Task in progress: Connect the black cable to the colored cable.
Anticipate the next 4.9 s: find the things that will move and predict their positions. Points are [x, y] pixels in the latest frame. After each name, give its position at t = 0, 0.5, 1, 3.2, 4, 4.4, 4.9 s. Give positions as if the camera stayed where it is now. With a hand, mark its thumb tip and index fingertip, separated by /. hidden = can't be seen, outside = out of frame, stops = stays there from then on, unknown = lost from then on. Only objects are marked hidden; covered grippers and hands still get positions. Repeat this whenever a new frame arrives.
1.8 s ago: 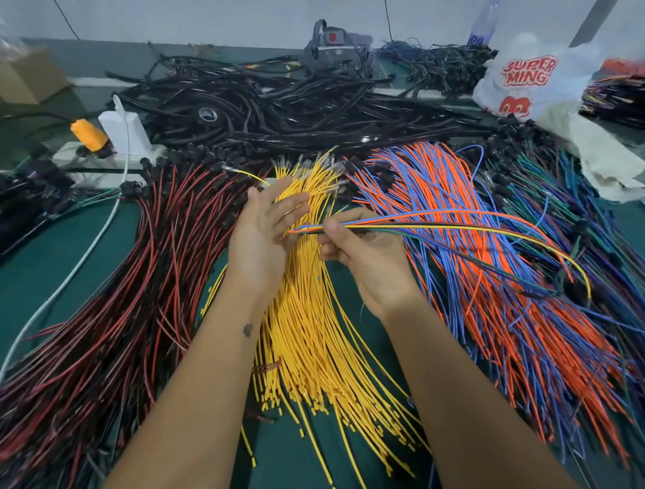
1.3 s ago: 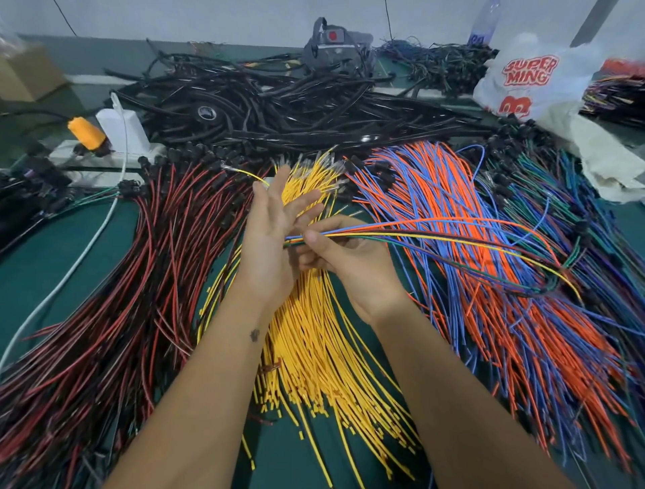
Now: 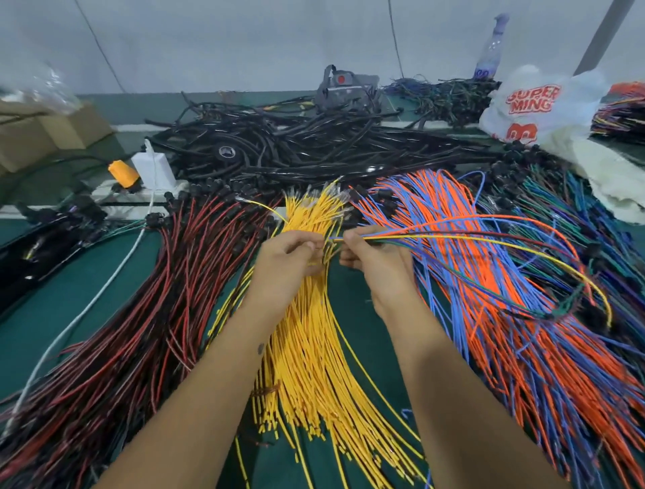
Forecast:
multicolored wire bundle with connectors: [469, 237] [472, 250] [474, 251] [564, 301] [485, 283] stops
black cable sleeve: hidden hidden [295, 164] [224, 289] [221, 277] [205, 279] [198, 288]
left hand: [308, 243]/[325, 238] [286, 177]/[301, 141] [261, 159]/[278, 153] [436, 388]/[455, 390] [322, 261]/[325, 251] [322, 255]/[315, 237] [315, 252]/[307, 256]
right hand: [346, 235]/[345, 237] [341, 241]/[342, 242] [341, 240]/[343, 241] [446, 259]/[441, 266] [361, 254]/[360, 259] [358, 247]/[356, 249] [357, 249]/[355, 250]

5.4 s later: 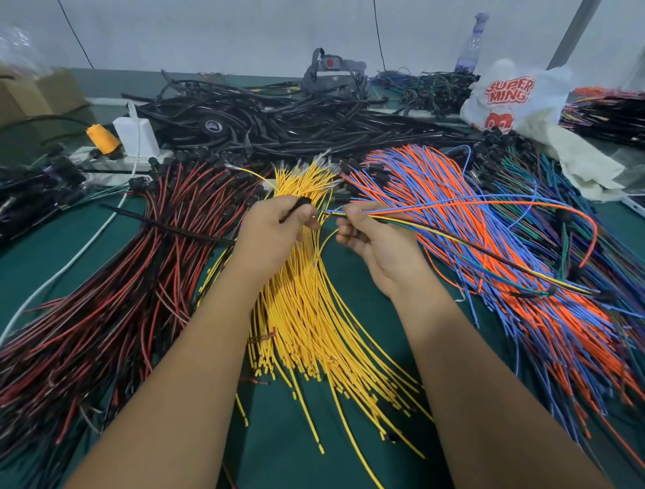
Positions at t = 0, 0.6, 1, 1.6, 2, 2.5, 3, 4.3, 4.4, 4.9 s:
multicolored wire bundle with connectors: [464, 236] [459, 240] [465, 241] [472, 253] [470, 253] [469, 255] [471, 255] [467, 258] [466, 259] [466, 254]
black cable sleeve: [202, 237] [209, 227] [210, 232] [199, 250] [192, 241] [199, 234] [202, 245] stops
left hand: [307, 203]/[319, 213] [320, 222]/[324, 212] [314, 221]/[312, 195] [312, 212]/[313, 199] [296, 183]/[285, 213] [286, 183]/[284, 231] [313, 216]/[318, 212] [327, 222]/[332, 215] [329, 223]/[332, 216] [327, 231]/[328, 221]
right hand: [347, 211]/[344, 212] [334, 221]/[330, 217] [341, 218]/[342, 212] [344, 216]/[345, 212] [344, 214]/[350, 210] [343, 213]/[346, 207] [345, 215]/[349, 210] [338, 225]/[339, 221] [337, 228]/[339, 222] [338, 234]/[345, 225]

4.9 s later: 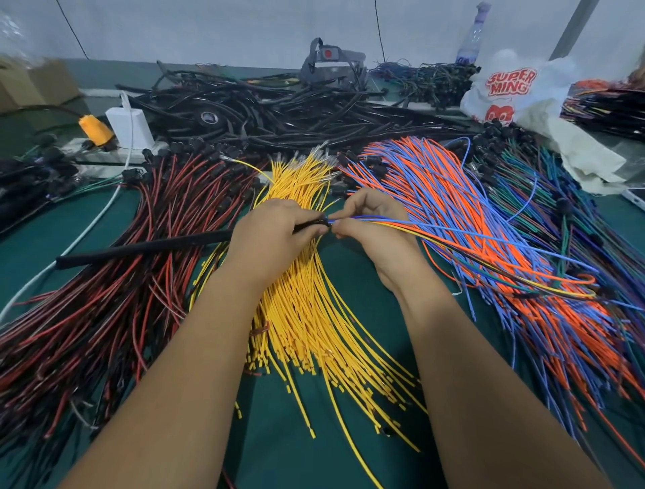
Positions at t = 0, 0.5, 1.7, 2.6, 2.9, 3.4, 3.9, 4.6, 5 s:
multicolored wire bundle with connectors: [464, 247] [464, 228] [467, 227] [452, 224] [437, 211] [416, 215] [398, 206] [389, 210] [381, 215]
black cable sleeve: [197, 240] [198, 235] [202, 241] [202, 246] [188, 248] [187, 248] [189, 246] [181, 245] [200, 257]
left hand: [324, 224]/[325, 213] [326, 227]/[329, 207] [338, 232]/[341, 220] [332, 208]/[332, 212] [322, 214]/[313, 220] [322, 226]/[310, 234] [319, 218]/[295, 239] [324, 224]/[304, 237] [344, 226]/[338, 216]
right hand: [334, 227]/[342, 218] [356, 220]/[354, 213] [356, 222]/[352, 215] [343, 185]/[342, 195] [391, 174]/[374, 193] [336, 190]/[334, 220] [387, 169]/[371, 190] [356, 184]/[348, 210] [337, 187]/[315, 196]

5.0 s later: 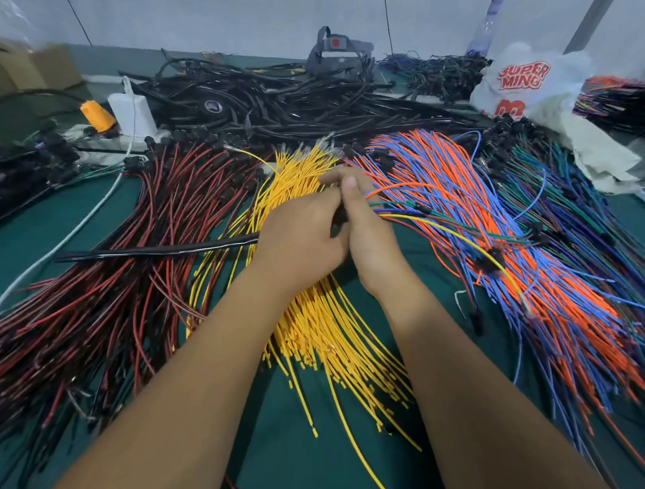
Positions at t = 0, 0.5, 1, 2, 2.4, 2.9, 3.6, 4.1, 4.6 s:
multicolored wire bundle with connectors: [388, 209] [376, 193] [368, 202] [368, 195] [363, 198] [360, 203] [353, 202] [343, 197] [339, 204]
black cable sleeve: [202, 247] [177, 235] [172, 230] [195, 228] [198, 207] [197, 234] [185, 239] [182, 242] [164, 241]
left hand: [350, 219]/[343, 209] [323, 199]/[304, 204] [329, 215]/[300, 223] [339, 201]/[322, 195] [312, 190]/[318, 185] [332, 202]/[340, 205] [327, 207]/[321, 211] [326, 202]/[309, 216] [317, 211]/[299, 227]
right hand: [343, 178]/[320, 187] [400, 163]/[373, 175] [394, 166]/[370, 195] [346, 178]/[343, 189] [338, 196]/[341, 193] [345, 204]/[348, 203] [347, 192]/[350, 197] [342, 181]/[340, 183] [358, 174]/[363, 190]

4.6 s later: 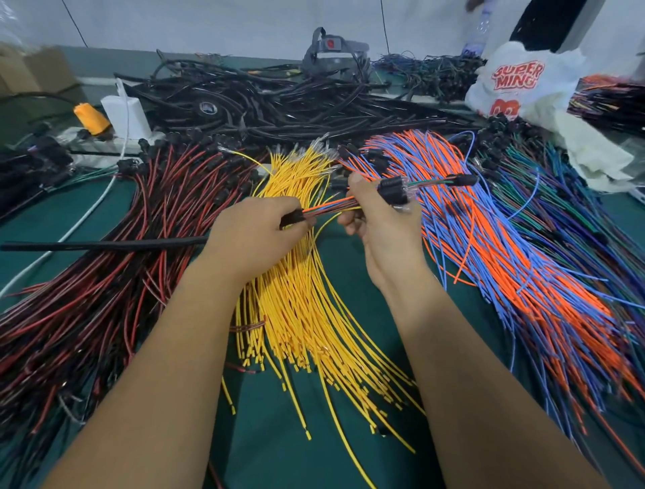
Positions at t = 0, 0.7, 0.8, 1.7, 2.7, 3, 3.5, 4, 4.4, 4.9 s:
multicolored wire bundle with connectors: [333, 206] [337, 216] [337, 219] [337, 214] [329, 209] [324, 210] [320, 205] [320, 203] [321, 211] [318, 208]
black cable sleeve: [156, 244] [176, 250] [177, 250] [187, 254] [173, 247] [175, 247] [170, 256] stops
left hand: [311, 213]/[293, 228] [329, 218]/[308, 240] [330, 219]/[308, 240] [348, 219]/[343, 199] [326, 212]/[310, 216] [328, 209]/[311, 207] [319, 209]/[317, 185] [320, 208]/[316, 190] [321, 207]/[307, 234] [317, 199]/[311, 235]
right hand: [351, 176]/[356, 191] [369, 176]/[373, 176] [378, 170]/[379, 180] [384, 169]/[348, 186] [348, 189]/[345, 190] [335, 197]/[332, 198] [348, 190]/[347, 185] [343, 191]/[342, 185] [362, 189]/[353, 178] [350, 193]/[345, 180]

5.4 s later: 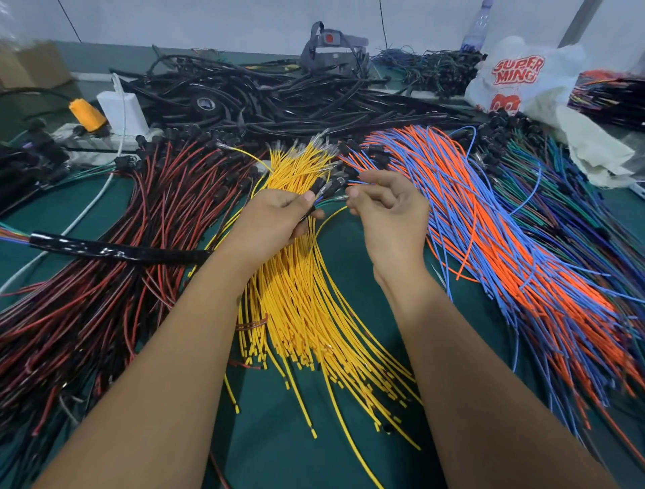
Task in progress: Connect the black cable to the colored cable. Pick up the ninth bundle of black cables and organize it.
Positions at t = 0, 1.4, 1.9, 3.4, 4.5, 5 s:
multicolored wire bundle with connectors: [312, 202] [293, 97] hidden hidden hidden hidden
black cable sleeve: [176, 257] [196, 108] outside hidden hidden hidden
single yellow wire with clear terminal: hidden hidden hidden hidden [283, 170] [306, 167]
red and black wire pair: hidden hidden hidden hidden [346, 308] [326, 323]
left hand: [310, 189]/[323, 216] [185, 116]/[191, 132] outside [289, 184]/[300, 186] [282, 181]/[292, 178] [300, 177]/[321, 183]
right hand: [352, 193]/[360, 179] [329, 128]/[324, 126] [5, 239]/outside [348, 186]/[320, 196] [348, 189]/[337, 201] [343, 181]/[339, 197]

